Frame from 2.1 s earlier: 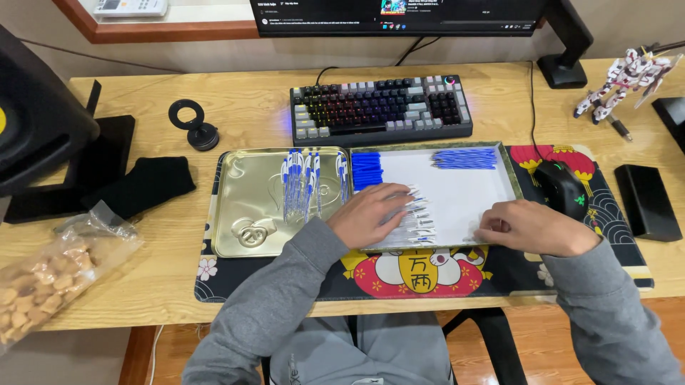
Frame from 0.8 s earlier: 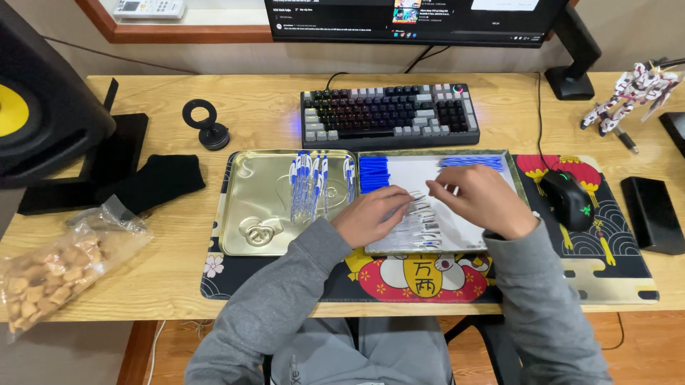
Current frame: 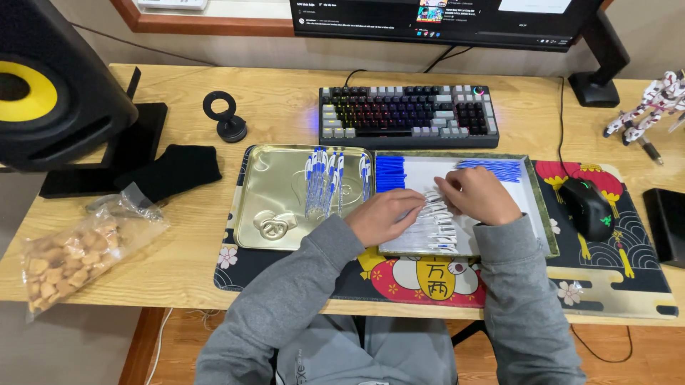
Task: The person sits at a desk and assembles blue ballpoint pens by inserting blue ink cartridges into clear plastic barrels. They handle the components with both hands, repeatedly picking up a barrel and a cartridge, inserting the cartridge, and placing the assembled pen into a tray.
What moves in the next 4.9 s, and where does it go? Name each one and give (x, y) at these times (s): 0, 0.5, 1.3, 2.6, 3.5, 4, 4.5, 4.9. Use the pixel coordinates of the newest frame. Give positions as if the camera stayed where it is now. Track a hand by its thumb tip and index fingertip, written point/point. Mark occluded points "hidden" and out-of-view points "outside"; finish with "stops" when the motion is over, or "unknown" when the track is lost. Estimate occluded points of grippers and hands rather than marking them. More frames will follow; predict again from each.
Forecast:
clear pen barrel with white clip: (340, 182) (340, 182) (340, 182) hidden (352, 175) (374, 163) (391, 168) (393, 169)
left hand: (418, 210)/(425, 209) (416, 209)/(422, 210) (400, 191)/(385, 202) (343, 154)/(338, 167) (353, 175)/(345, 179) (371, 156)/(371, 156) (394, 167)/(399, 155) (395, 173)/(405, 156)
right hand: (438, 184)/(452, 202) (438, 184)/(449, 197) (433, 175)/(433, 172) (427, 184)/(433, 191) (428, 185)/(433, 190) (416, 181)/(418, 191) (390, 203)/(397, 213) (387, 208)/(397, 215)

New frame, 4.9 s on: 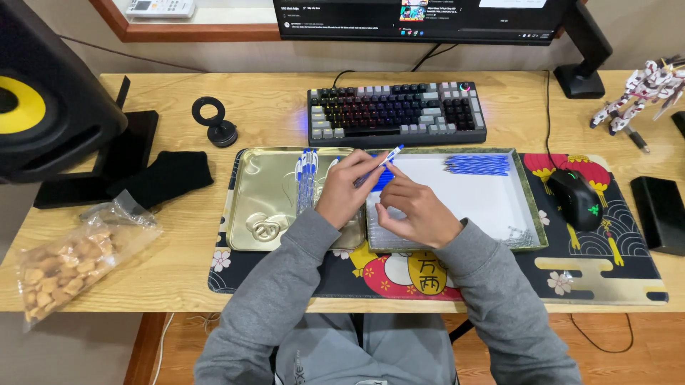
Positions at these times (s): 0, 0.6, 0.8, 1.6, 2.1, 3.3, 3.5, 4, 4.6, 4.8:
clear pen barrel with white clip: (375, 167) (377, 170) (378, 169) (381, 169) (390, 169) (367, 161) (378, 165) (389, 178) (421, 150) (418, 153)
blue pen plunger: hidden hidden hidden hidden (421, 157) (436, 141) (409, 161) (391, 176) (393, 161) (378, 157)
left hand: (380, 171)/(389, 154) (381, 172)/(389, 157) (381, 172)/(390, 156) (381, 176)/(394, 159) (385, 173)/(400, 160) (367, 163)/(372, 157) (379, 169)/(380, 158) (385, 179)/(389, 175) (385, 163)/(388, 159) (381, 168)/(381, 168)
right hand: (373, 205)/(383, 211) (378, 208)/(391, 225) (383, 204)/(389, 222) (383, 198)/(396, 217) (424, 165)/(423, 198) (454, 144)/(443, 164) (415, 165)/(413, 172) (406, 176)/(403, 160) (466, 136)/(456, 135) (460, 138)/(451, 138)

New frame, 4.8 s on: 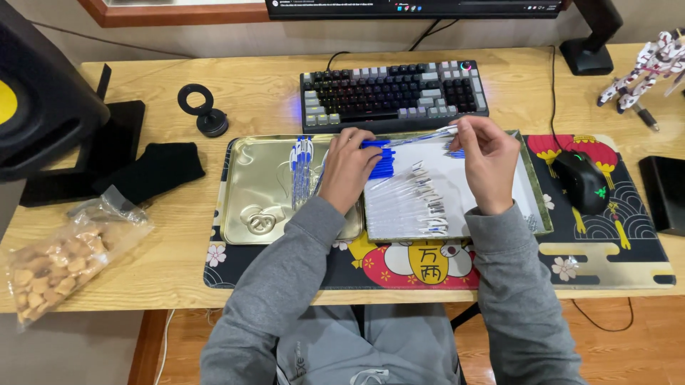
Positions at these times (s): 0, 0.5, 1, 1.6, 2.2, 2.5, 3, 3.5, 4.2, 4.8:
clear pen barrel with white clip: (417, 138) (405, 144) (384, 145) (385, 156) (397, 141) (388, 134) (388, 137) (389, 138) (399, 164) (403, 166)
thin blue ink cartridge: hidden hidden hidden hidden (448, 132) (472, 115) (491, 133) (473, 144) hidden hidden
left hand: (379, 155)/(379, 154) (369, 153)/(382, 143) (361, 137)/(374, 126) (368, 142)/(376, 124) (370, 153)/(378, 144) (366, 149)/(373, 139) (368, 150)/(374, 143) (367, 150)/(374, 141) (376, 163)/(388, 157) (382, 165)/(395, 162)
right hand: (462, 121)/(452, 121) (444, 130)/(433, 130) (411, 160)/(406, 146) (410, 172)/(401, 163) (483, 120)/(470, 121) (516, 108)/(499, 109) (522, 120)/(511, 127) (480, 149)/(479, 160) (432, 174)/(422, 162) (429, 176)/(422, 165)

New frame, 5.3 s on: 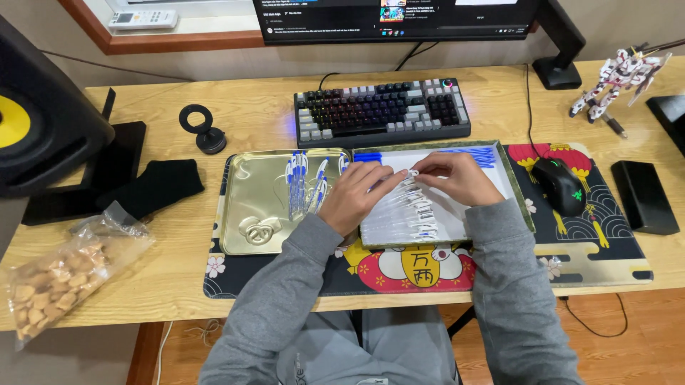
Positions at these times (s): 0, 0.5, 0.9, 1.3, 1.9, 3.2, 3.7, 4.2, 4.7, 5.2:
clear pen barrel with white clip: (394, 179) (397, 162) (397, 176) (388, 170) (391, 195) (389, 188) stops
left hand: (387, 178)/(402, 173) (372, 172)/(383, 161) (380, 179)/(397, 173) (379, 176)/(385, 169) (384, 201)/(385, 194) (377, 202)/(378, 201) (377, 197)/(376, 198) (377, 197)/(376, 199) (352, 167)/(351, 169) (325, 163)/(324, 165)
right hand: (418, 180)/(412, 170) (431, 168)/(429, 159) (422, 185)/(416, 174) (441, 169)/(435, 163) (480, 201)/(477, 198) (418, 168)/(423, 178) (408, 181)/(404, 180) (410, 179)/(405, 172) (413, 179)/(405, 173) (411, 181)/(406, 179)

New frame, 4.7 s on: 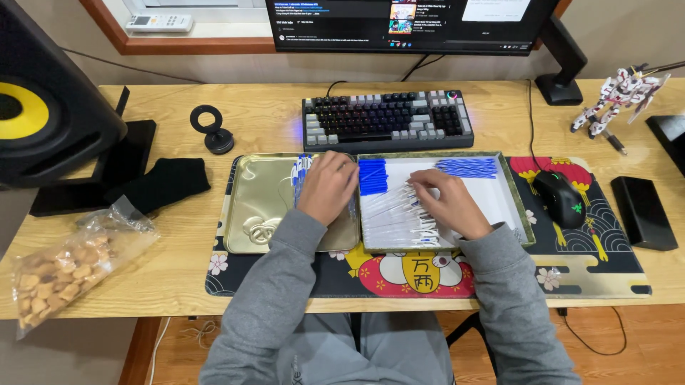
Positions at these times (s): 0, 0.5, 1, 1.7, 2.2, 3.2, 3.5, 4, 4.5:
clear pen barrel with white clip: (324, 185) (327, 184) (330, 183) (361, 172) (362, 168) (367, 174) (365, 173) (371, 173) (379, 180)
blue pen plunger: hidden hidden hidden hidden hidden hidden hidden (395, 162) (401, 174)
left hand: (356, 172)/(355, 174) (330, 167)/(329, 169) (337, 187)/(320, 188) (357, 172)/(369, 165) (362, 168)/(373, 165) (367, 180)/(376, 162) (365, 177)/(377, 153) (370, 179)/(386, 158) (376, 186)/(388, 173)
right hand: (416, 185)/(408, 180) (414, 188)/(409, 186) (411, 190)/(407, 187) (363, 193)/(357, 198) (364, 196)/(362, 204) (366, 199)/(366, 204) (365, 202)/(366, 206) (391, 176)/(387, 195) (406, 160)/(404, 191)

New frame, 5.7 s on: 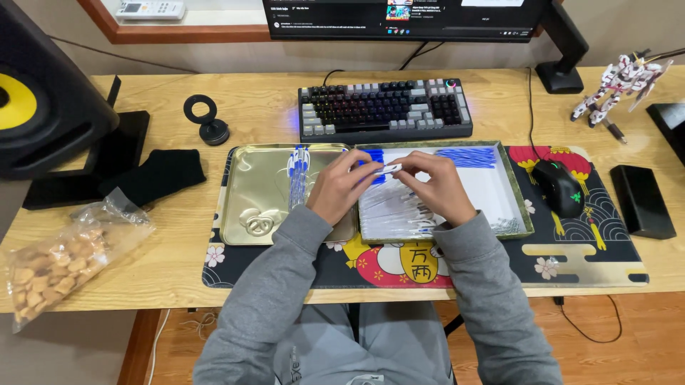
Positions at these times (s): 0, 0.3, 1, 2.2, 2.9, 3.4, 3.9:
clear pen barrel with white clip: (375, 173) (377, 173) (415, 137) (391, 156) (398, 155) (391, 149) (388, 146)
blue pen plunger: (377, 174) (377, 173) (372, 152) hidden hidden hidden hidden
thin blue ink cartridge: hidden hidden hidden hidden hidden (450, 133) (472, 138)
left hand: (377, 172)/(383, 165) (376, 174)/(383, 168) (365, 158)/(365, 155) (377, 150)/(382, 132) (369, 162)/(372, 148) (368, 164)/(377, 160) (367, 161)/(374, 158)
right hand: (397, 172)/(388, 164) (391, 175)/(387, 160) (449, 140)/(446, 133) (412, 170)/(408, 158) (436, 155)/(427, 147) (490, 128)/(482, 123) (504, 134)/(497, 131)

